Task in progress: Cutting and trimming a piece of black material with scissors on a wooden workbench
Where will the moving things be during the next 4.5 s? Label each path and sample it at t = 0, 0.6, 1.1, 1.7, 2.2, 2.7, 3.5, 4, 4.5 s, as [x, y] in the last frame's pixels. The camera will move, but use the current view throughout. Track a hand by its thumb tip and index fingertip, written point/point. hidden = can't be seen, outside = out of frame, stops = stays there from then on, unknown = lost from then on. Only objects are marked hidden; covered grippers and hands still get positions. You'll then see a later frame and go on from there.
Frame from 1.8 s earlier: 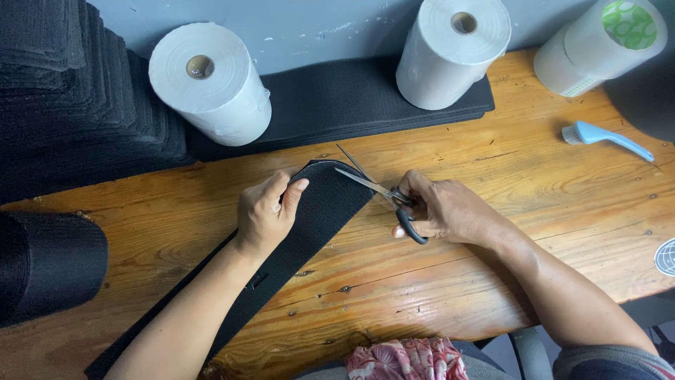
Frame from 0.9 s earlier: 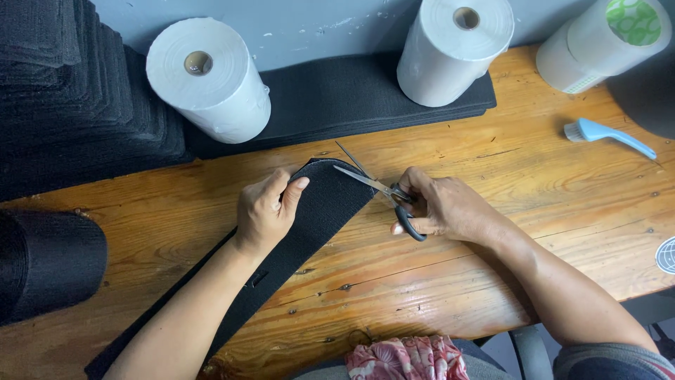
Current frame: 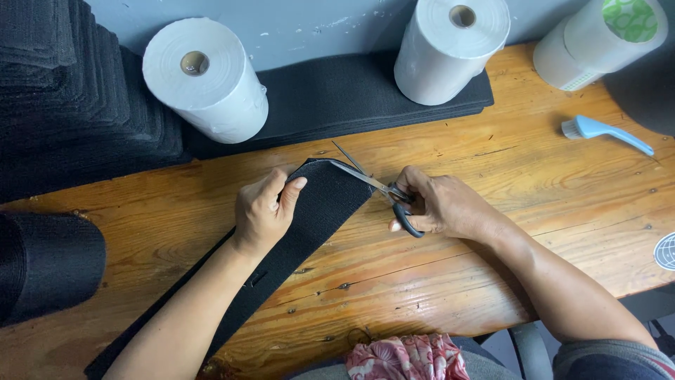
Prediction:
left hand: [298, 180]/[296, 180] [299, 181]/[294, 185] [301, 182]/[294, 189] [298, 183]/[295, 185] [301, 183]/[296, 185] [304, 183]/[293, 192] [303, 183]/[296, 188] [302, 184]/[295, 190] [307, 183]/[293, 196]

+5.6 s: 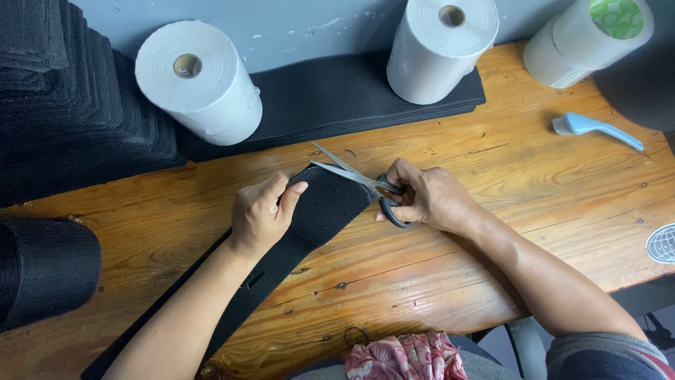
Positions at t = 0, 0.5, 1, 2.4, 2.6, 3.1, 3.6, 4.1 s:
black-handled scissors: [374, 184] [373, 184] [372, 185] [370, 183] [369, 183] [369, 184] [389, 161] [392, 160]
left hand: [303, 183]/[285, 199] [302, 184]/[289, 197] [302, 184]/[286, 198] [301, 184]/[285, 200] [303, 185]/[287, 201] [302, 185]/[287, 199] [303, 184]/[292, 196] [288, 170]/[282, 180]
right hand: [380, 218]/[395, 188] [377, 218]/[391, 188] [378, 217]/[392, 190] [377, 212]/[389, 186] [375, 212]/[385, 185] [376, 208]/[386, 185] [385, 191]/[398, 175] [391, 191]/[397, 179]

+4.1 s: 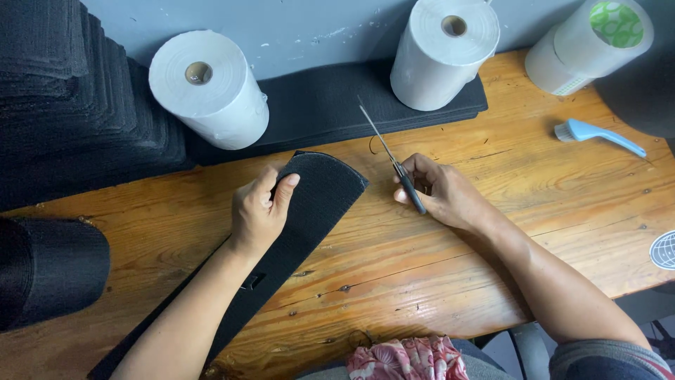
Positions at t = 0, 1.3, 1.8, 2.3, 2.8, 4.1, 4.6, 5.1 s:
black-handled scissors: [395, 165] [379, 195] stops
right hand: [394, 195]/[400, 184] [383, 234]/[395, 204] stops

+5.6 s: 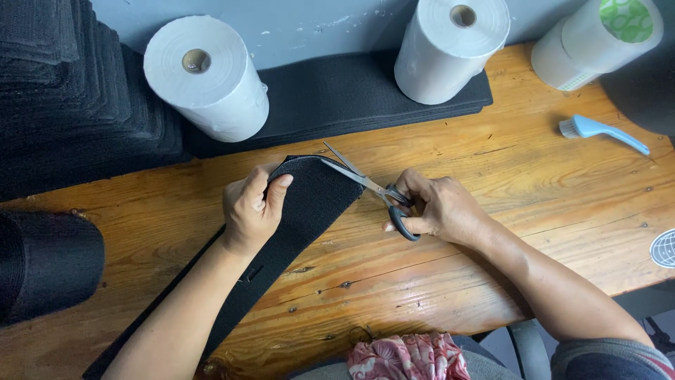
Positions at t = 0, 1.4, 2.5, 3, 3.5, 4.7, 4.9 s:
left hand: [286, 173]/[283, 175] [295, 178]/[289, 183] [296, 181]/[290, 184] [296, 181]/[288, 185] [295, 183]/[288, 187] [297, 182]/[290, 187] [301, 183]/[289, 190]

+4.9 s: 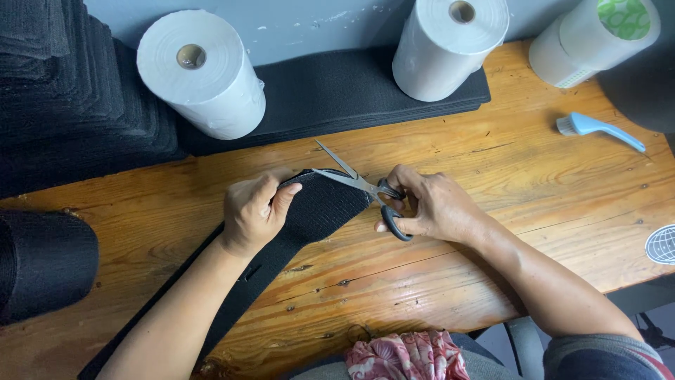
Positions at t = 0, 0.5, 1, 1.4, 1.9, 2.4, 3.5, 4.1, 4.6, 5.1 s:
left hand: [299, 181]/[287, 188] [297, 182]/[291, 186] [301, 183]/[295, 185] [300, 179]/[289, 188] [285, 170]/[279, 178] [277, 165]/[274, 167] stops

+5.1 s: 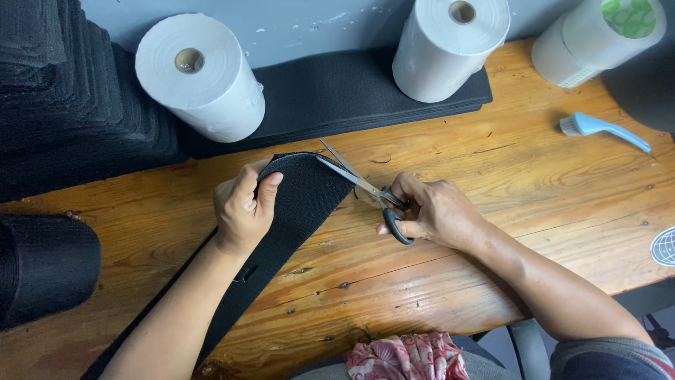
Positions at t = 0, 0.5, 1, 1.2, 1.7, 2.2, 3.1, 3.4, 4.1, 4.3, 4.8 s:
black-handled scissors: [378, 193] [379, 196] [378, 194] [378, 194] [378, 192] [378, 191] [377, 189] [377, 190] [394, 162] stops
left hand: [278, 170]/[273, 174] [280, 175]/[275, 175] [283, 176]/[277, 177] [282, 175]/[276, 175] [282, 174]/[276, 176] [284, 176]/[278, 176] [287, 177]/[283, 179] [286, 176]/[282, 180] [291, 169]/[285, 172] [289, 169]/[286, 169] [276, 175]/[275, 175]
right hand: [382, 233]/[400, 204] [381, 235]/[398, 206] [379, 234]/[395, 204] [380, 235]/[397, 205] [383, 231]/[398, 202] [381, 232]/[397, 201] [380, 225]/[393, 197] [381, 222]/[394, 199] [388, 191]/[398, 177] stops

